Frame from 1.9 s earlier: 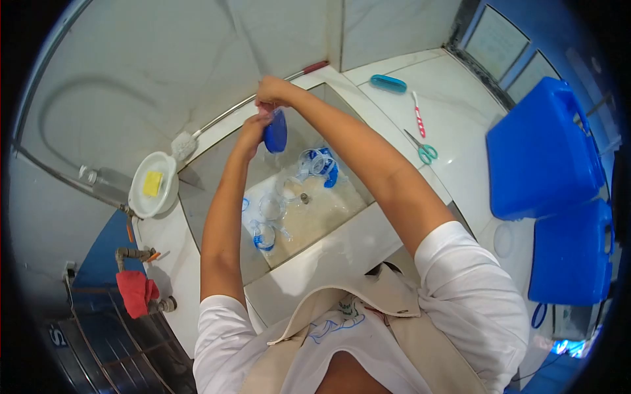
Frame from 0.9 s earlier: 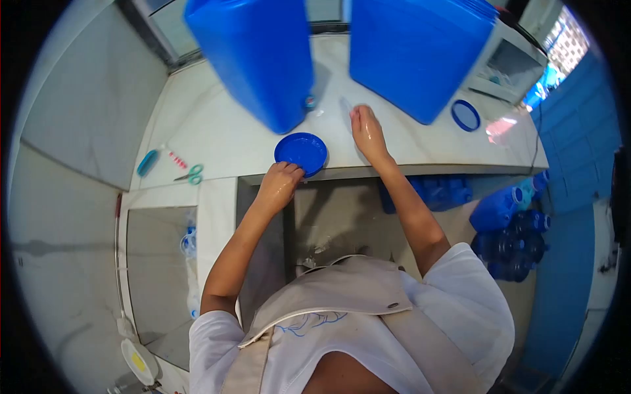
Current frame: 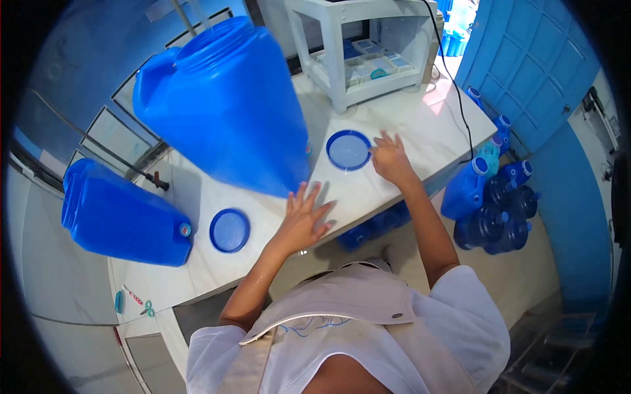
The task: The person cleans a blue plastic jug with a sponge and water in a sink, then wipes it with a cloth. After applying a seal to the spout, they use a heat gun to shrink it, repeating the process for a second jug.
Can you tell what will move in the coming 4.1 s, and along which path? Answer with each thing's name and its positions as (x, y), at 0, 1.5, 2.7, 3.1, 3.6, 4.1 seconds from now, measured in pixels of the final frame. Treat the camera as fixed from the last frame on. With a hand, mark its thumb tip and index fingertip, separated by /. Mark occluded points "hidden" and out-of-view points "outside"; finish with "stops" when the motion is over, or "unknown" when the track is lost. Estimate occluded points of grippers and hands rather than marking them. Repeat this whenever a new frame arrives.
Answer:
right hand: (371, 160)/(374, 148) outside outside outside outside outside

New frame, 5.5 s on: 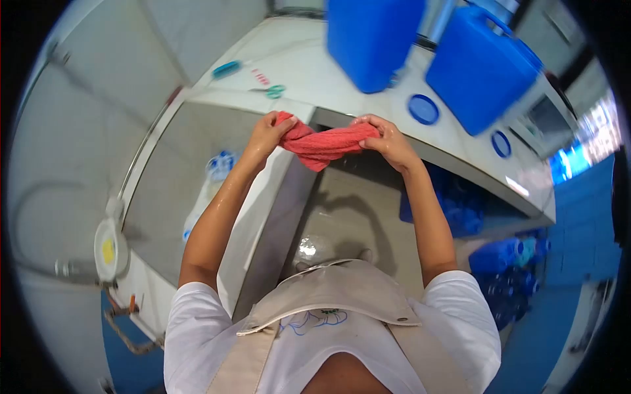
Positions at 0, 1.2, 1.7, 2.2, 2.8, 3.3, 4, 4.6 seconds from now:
red cloth: (323, 142) (545, 167) (528, 149) stops
printed plastic shrink seal: hidden hidden hidden hidden hidden (540, 126) (523, 138) (513, 150)
left hand: (295, 118)/(292, 120) (558, 157)/(554, 158) (532, 134)/(526, 129) (533, 133)/(532, 134) (532, 144)/(526, 136) (532, 136)/(531, 138) (517, 134)/(517, 138) (510, 147)/(509, 150)
right hand: (364, 143)/(358, 129) (547, 188)/(539, 188) (538, 145)/(531, 148) (537, 141)/(529, 135) (544, 140)/(541, 136) (537, 127)/(538, 126) (521, 135)/(518, 134) (505, 147)/(505, 147)

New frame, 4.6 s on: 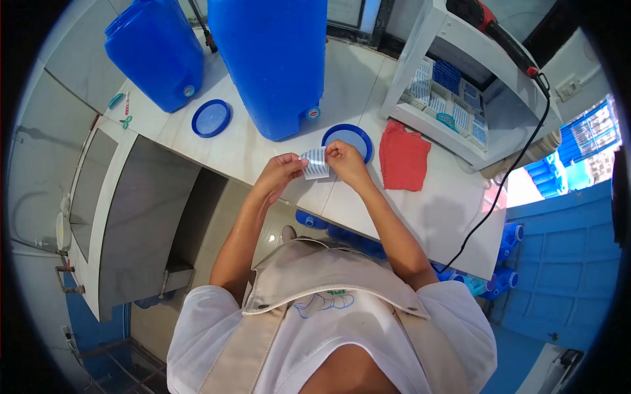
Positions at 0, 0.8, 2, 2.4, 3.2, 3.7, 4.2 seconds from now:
red and black heat gun: (481, 17) (474, 10) (426, 159) (389, 147) (391, 142) (395, 138) (531, 35)
printed plastic shrink seal: (314, 164) (316, 111) stops
left hand: (306, 159)/(304, 165) (318, 127)/(320, 123) (304, 119)/(310, 113) (302, 122)/(309, 115) (300, 124)/(308, 114) (293, 141)/(303, 133) (318, 135)/(332, 129)
right hand: (324, 157)/(326, 155) (486, 26)/(489, 22) (418, 189)/(412, 183) (385, 176)/(380, 166) (386, 167)/(382, 162) (390, 165)/(384, 161) (534, 58)/(540, 46)

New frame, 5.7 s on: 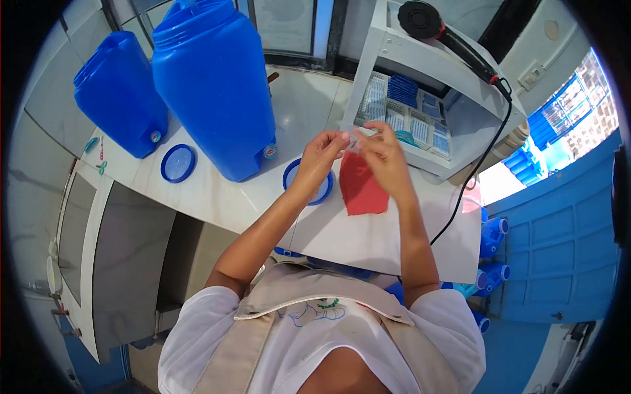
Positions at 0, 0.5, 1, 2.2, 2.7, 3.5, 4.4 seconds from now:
red and black heat gun: (432, 27) (432, 27) (432, 27) (430, 26) (472, 100) (156, 166) (154, 153)
printed plastic shrink seal: (352, 140) (243, 177) (138, 163) (152, 136) stops
left hand: (345, 134)/(350, 140) (235, 168)/(235, 172) (136, 163)/(137, 166) (156, 138)/(157, 140) (158, 141)/(158, 142) (146, 143)/(154, 137) (143, 145)/(153, 138)
right hand: (362, 149)/(356, 134) (252, 172)/(251, 174) (153, 168)/(158, 168) (444, 43)/(454, 39) (448, 150)/(455, 134) (151, 193)/(155, 185) (149, 176)/(152, 173)

